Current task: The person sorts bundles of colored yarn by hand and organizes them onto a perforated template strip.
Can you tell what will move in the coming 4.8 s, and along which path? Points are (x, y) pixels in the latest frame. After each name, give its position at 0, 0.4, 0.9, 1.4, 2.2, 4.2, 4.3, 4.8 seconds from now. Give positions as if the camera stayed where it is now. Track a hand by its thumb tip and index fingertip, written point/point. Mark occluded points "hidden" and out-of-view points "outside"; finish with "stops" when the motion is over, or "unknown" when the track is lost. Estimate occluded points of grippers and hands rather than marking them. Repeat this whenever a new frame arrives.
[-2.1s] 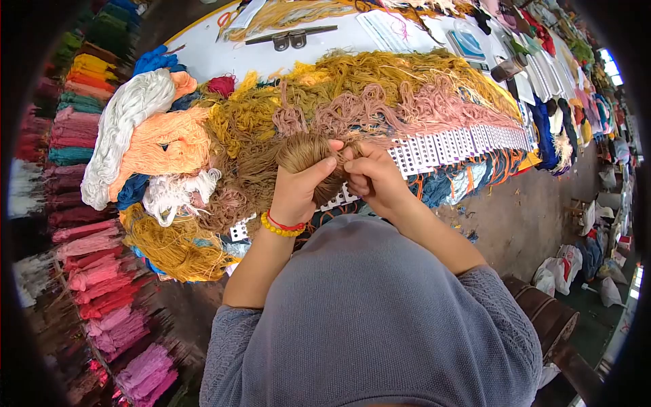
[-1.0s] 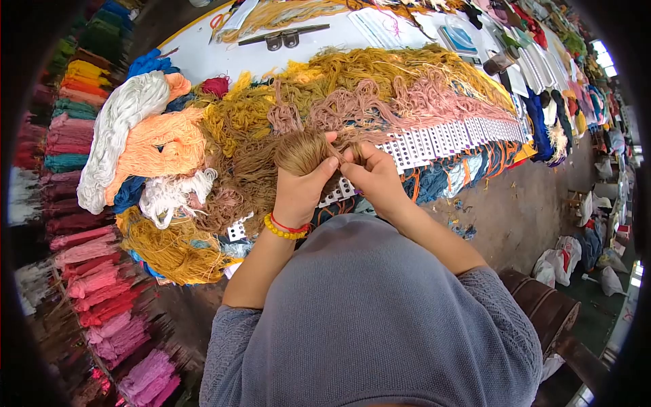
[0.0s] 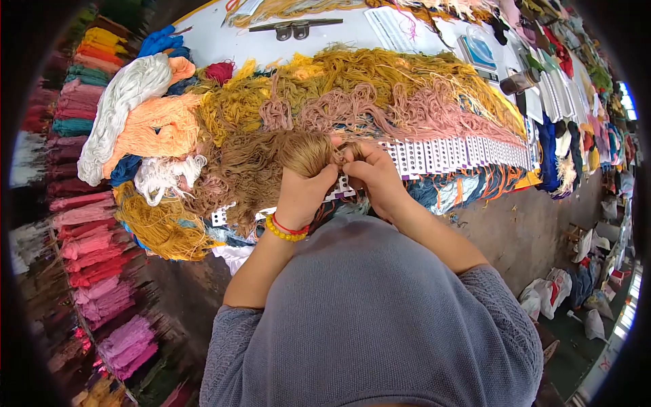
brown yarn bundle: (288, 156) (284, 150) (252, 157) (230, 167) (250, 161) (216, 143) (258, 149) (272, 158)
left hand: (336, 165)/(337, 142) (324, 161)/(334, 137) (282, 154)/(303, 147) (245, 156)/(280, 152) (285, 162)/(292, 153) (266, 128)/(268, 131) (327, 149)/(331, 152) (359, 164)/(360, 165)
right hand: (344, 166)/(349, 164) (348, 159)/(350, 155) (309, 170)/(319, 178) (294, 160)/(288, 153) (292, 172)/(292, 175) (437, 130)/(433, 134) (385, 149)/(385, 152) (364, 167)/(368, 160)

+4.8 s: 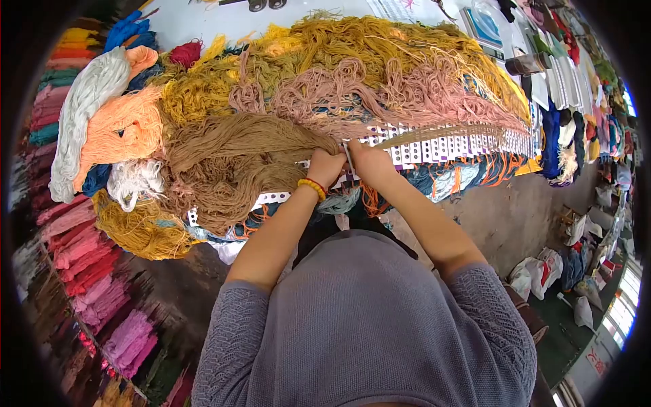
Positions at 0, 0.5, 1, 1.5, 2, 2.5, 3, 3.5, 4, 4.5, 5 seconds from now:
brown yarn bundle: (244, 153) (249, 154) (250, 153) (257, 152) (247, 153) (188, 157) (290, 158) (330, 159) (319, 166) (274, 180) (263, 197)
left hand: (345, 154)/(346, 154) (347, 151)/(347, 153) (335, 158)/(329, 158) (330, 158)/(342, 158) (308, 157)/(311, 166) (128, 136)/(135, 140) (393, 108)/(409, 113) (395, 119)/(413, 115) (403, 151)/(406, 131) (361, 162)/(366, 145) (317, 159)/(361, 157)
right hand: (351, 157)/(355, 149) (351, 154)/(358, 145) (357, 161)/(362, 150) (360, 158)/(364, 152) (344, 165)/(349, 142) (344, 163)/(351, 143) (391, 130)/(386, 128) (419, 156)/(414, 156) (412, 168)/(396, 164) (372, 171)/(365, 172) (382, 189)/(369, 177)

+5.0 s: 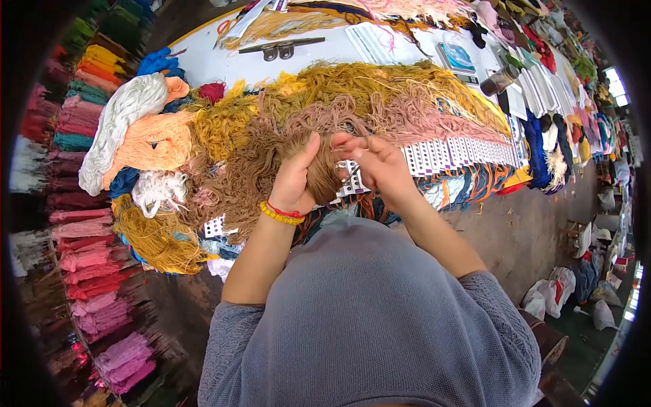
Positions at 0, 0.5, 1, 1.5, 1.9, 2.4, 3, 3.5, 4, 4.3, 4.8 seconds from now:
brown yarn bundle: (277, 161) (274, 163) (283, 155) (277, 156) (285, 158) (287, 160) (290, 159) (292, 156) (281, 151) (268, 155) (198, 190)
left hand: (312, 134)/(341, 137) (320, 141)/(345, 143) (334, 152)/(337, 135) (310, 136)/(342, 139) (329, 147)/(346, 143) (333, 158)/(338, 142) (341, 159)/(343, 142) (342, 158)/(343, 137) (314, 156)/(327, 156) (224, 142)/(220, 151) (117, 131)/(121, 131)
right hand: (356, 152)/(347, 148) (340, 166)/(339, 165) (347, 160)/(347, 162) (359, 146)/(339, 144) (342, 165)/(337, 160) (347, 166)/(345, 167) (347, 166)/(349, 171) (349, 162)/(350, 168) (370, 136)/(374, 135) (421, 106)/(422, 110) (555, 124)/(551, 123)

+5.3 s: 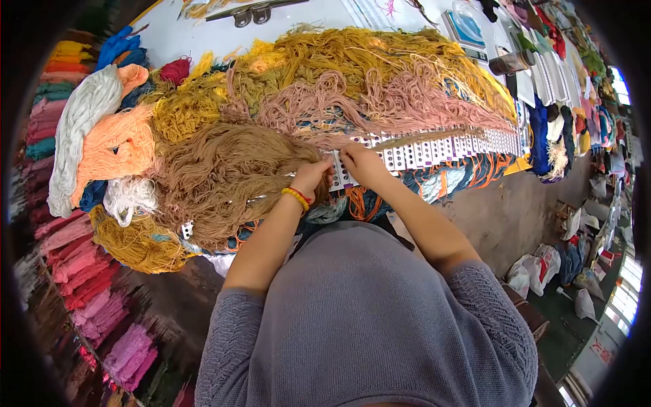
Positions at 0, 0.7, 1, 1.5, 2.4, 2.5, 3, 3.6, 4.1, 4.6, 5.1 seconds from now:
brown yarn bundle: (239, 168) (242, 166) (244, 166) (243, 166) (237, 166) (233, 164) (193, 171) (243, 195) (235, 205) stops
left hand: (333, 155)/(333, 169) (342, 158)/(340, 156) (332, 160)/(332, 163) (329, 159)/(322, 158) (291, 169)/(294, 174) (257, 172)/(255, 178) (137, 140)/(142, 148) (304, 158)/(342, 158) (286, 167)/(331, 164) (290, 176)/(310, 169) (287, 175)/(327, 166)
right hand: (345, 156)/(346, 155) (347, 160)/(351, 151) (348, 157)/(355, 149) (350, 162)/(355, 151) (339, 170)/(343, 149) (339, 170)/(342, 149) (339, 172)/(342, 150) (334, 174)/(327, 165) (316, 191)/(316, 192) (350, 190)/(330, 203) (310, 198)/(310, 195)

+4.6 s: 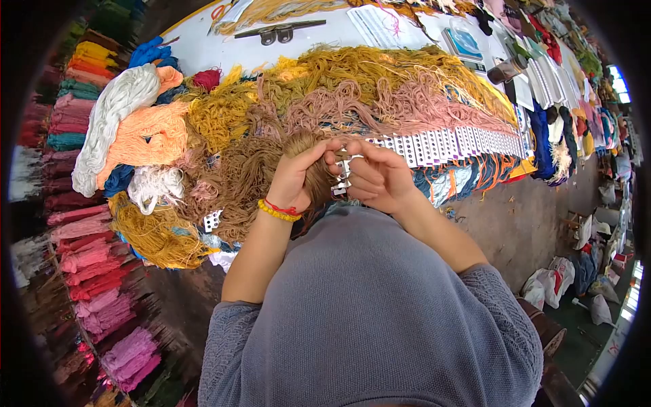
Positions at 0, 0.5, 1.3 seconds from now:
left hand: (318, 144)/(334, 141) (317, 138)/(348, 138) (312, 143)/(339, 149)
right hand: (368, 146)/(352, 155) (334, 164)/(334, 162) (361, 157)/(343, 167)

